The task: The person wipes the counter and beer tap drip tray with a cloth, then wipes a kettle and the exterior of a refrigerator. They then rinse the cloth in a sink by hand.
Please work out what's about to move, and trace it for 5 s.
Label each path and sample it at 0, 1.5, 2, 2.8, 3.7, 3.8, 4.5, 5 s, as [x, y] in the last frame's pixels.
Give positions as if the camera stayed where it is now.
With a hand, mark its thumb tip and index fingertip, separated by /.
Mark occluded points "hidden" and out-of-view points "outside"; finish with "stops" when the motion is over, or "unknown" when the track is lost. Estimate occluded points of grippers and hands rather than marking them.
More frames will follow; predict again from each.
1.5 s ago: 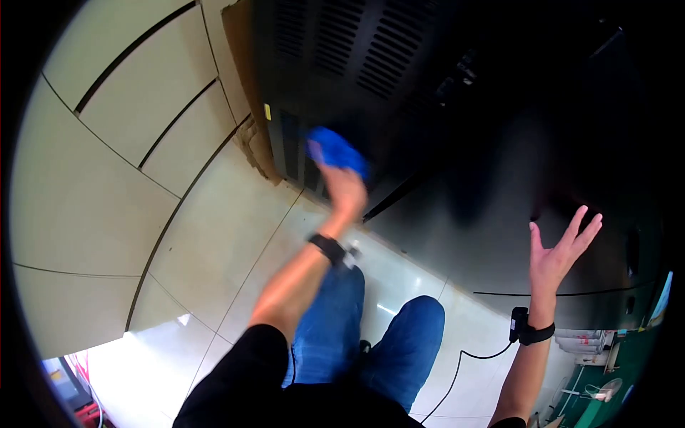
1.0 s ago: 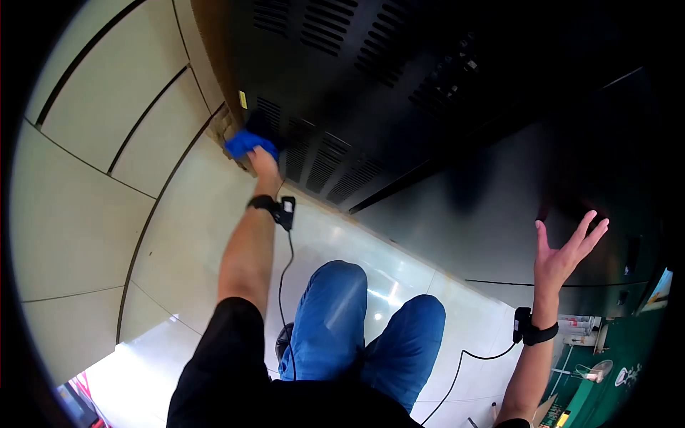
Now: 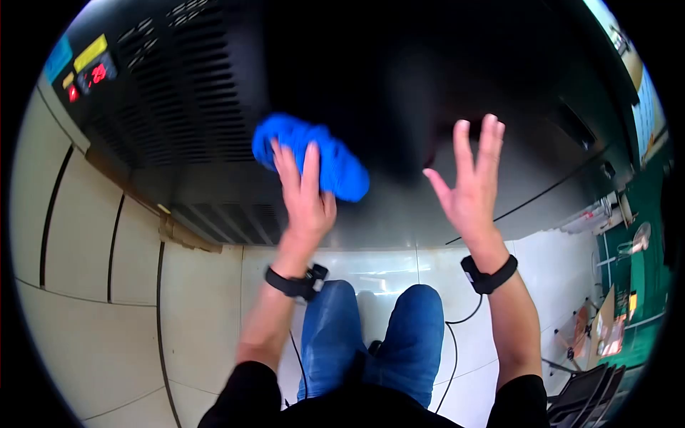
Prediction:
blue cleaning cloth: [312, 156] [450, 158] [354, 223] [423, 230] [404, 238] [429, 238] [543, 197] [529, 65]
left hand: [320, 175]/[310, 138] [432, 169]/[467, 162] [355, 240]/[364, 226] [418, 233]/[430, 226] [404, 244]/[409, 238] [426, 241]/[431, 234] [542, 196]/[555, 190] [530, 73]/[536, 46]
right hand: [436, 166]/[459, 119] [455, 338]/[468, 321] [445, 334]/[454, 325] [447, 351]/[460, 335] [451, 369]/[466, 354] [452, 367]/[467, 352] [495, 304]/[499, 297] [575, 245]/[576, 239]

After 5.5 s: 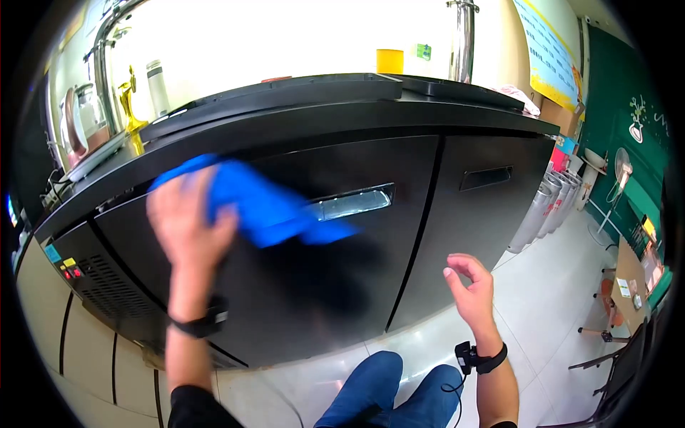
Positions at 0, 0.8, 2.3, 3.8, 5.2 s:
blue cleaning cloth: [248, 201] [472, 156] [467, 179] [533, 148] [466, 192]
left hand: [222, 201]/[210, 166] [472, 148]/[476, 127] [451, 177]/[462, 144] [387, 154]/[397, 120] [393, 154]/[402, 123]
right hand: [447, 267]/[449, 258] [507, 258]/[508, 252] [456, 210]/[470, 175] [514, 142]/[517, 137] [450, 202]/[456, 184]

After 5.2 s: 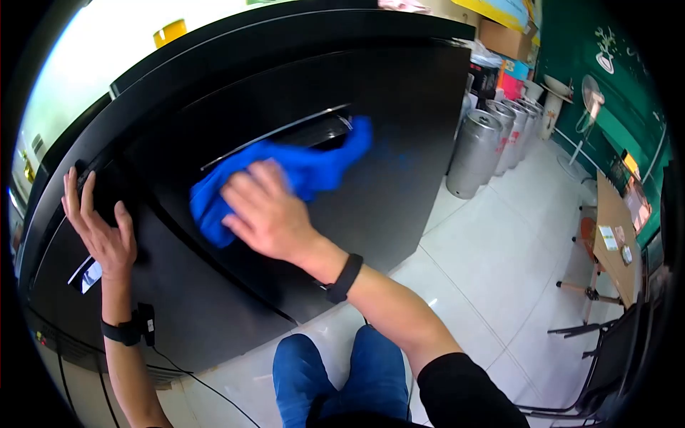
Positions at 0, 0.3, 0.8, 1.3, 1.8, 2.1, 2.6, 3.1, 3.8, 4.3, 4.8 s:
blue cleaning cloth: [273, 180] [422, 143] [405, 181] [365, 217] [287, 285] [373, 238] [411, 225] [417, 229] [419, 242] [416, 248] [325, 311]
left hand: [113, 194]/[88, 167] [111, 194]/[87, 169] [98, 198]/[76, 182] [81, 212]/[68, 212] [63, 231]/[56, 221] [56, 235]/[53, 221] [75, 233]/[63, 211] [87, 231]/[65, 204] [107, 215]/[73, 180] [109, 202]/[76, 172] [93, 200]/[56, 175]
right hand: [244, 204]/[243, 176] [394, 141]/[407, 125] [384, 182]/[397, 167] [358, 217]/[370, 205] [276, 288]/[276, 271] [350, 244]/[377, 234] [411, 216]/[419, 211] [415, 221]/[417, 221] [420, 236]/[418, 235] [421, 238]/[411, 236] [338, 298]/[324, 292]

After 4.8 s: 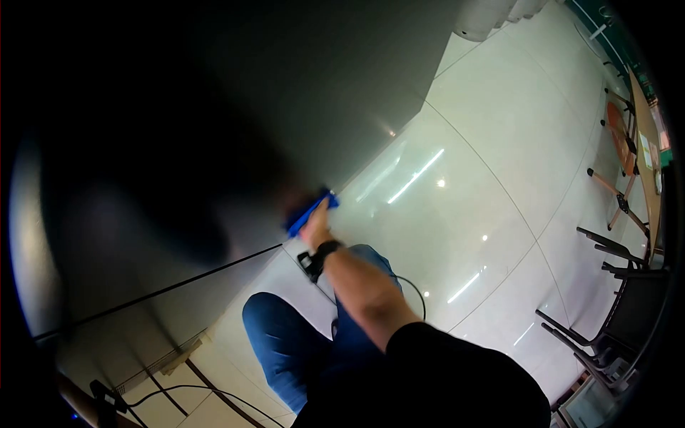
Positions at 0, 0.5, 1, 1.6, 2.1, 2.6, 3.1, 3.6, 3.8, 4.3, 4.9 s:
blue cleaning cloth: [311, 213] [364, 153] [246, 243] [121, 289] [252, 263] [174, 295] [253, 261] [157, 296] [76, 302] hidden [162, 291]
right hand: [324, 192]/[304, 186] [365, 143]/[343, 140] [249, 207]/[223, 203] [134, 302]/[121, 295] [251, 259]/[247, 258] [169, 306]/[165, 303] [243, 262]/[239, 265] [153, 296]/[149, 308] [79, 315]/[74, 305] unknown

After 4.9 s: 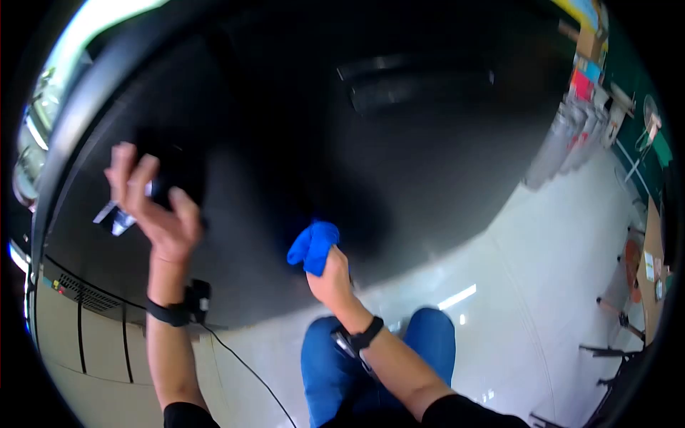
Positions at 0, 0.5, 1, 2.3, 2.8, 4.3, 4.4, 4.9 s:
blue cleaning cloth: [315, 246] [343, 287] [348, 294] [257, 330] [90, 322] [219, 321] [230, 322] [219, 323]
left hand: [173, 184]/[147, 154] [155, 180]/[116, 146] [169, 176]/[135, 135] [234, 324]/[255, 297] [86, 315]/[81, 308] [219, 320]/[222, 321] [230, 322]/[233, 323] [214, 319]/[219, 323]
right hand: [309, 256]/[311, 259] [341, 287]/[341, 292] [347, 294]/[344, 296] [263, 327]/[249, 333] [203, 264]/[184, 253] [205, 252]/[183, 244] stops

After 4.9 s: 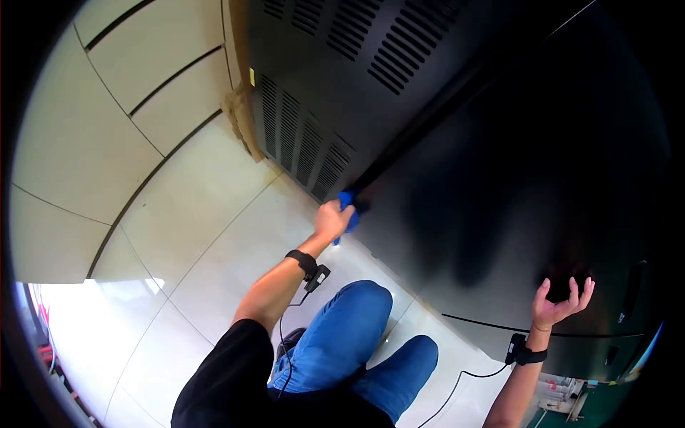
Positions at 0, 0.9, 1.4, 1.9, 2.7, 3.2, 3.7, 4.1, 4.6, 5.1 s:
blue cleaning cloth: [347, 212] [349, 239] [581, 263] [623, 290] [628, 257] [619, 252] [600, 356] [601, 345] [609, 340] [598, 359]
left hand: [350, 204]/[344, 208] [352, 229]/[353, 230] [567, 287]/[586, 282] [608, 304]/[622, 303] [615, 262]/[640, 261] [608, 259]/[633, 246] [598, 357]/[608, 355] [599, 351]/[608, 347] [603, 346]/[614, 345] [592, 369]/[604, 364]
right hand: [554, 275]/[576, 275] [548, 308]/[567, 310] [554, 394]/[561, 398] [541, 408]/[547, 411] [543, 403]/[548, 406] [539, 405]/[544, 409] [529, 422]/[535, 425] outside [535, 427]/outside [553, 420]/[561, 417]

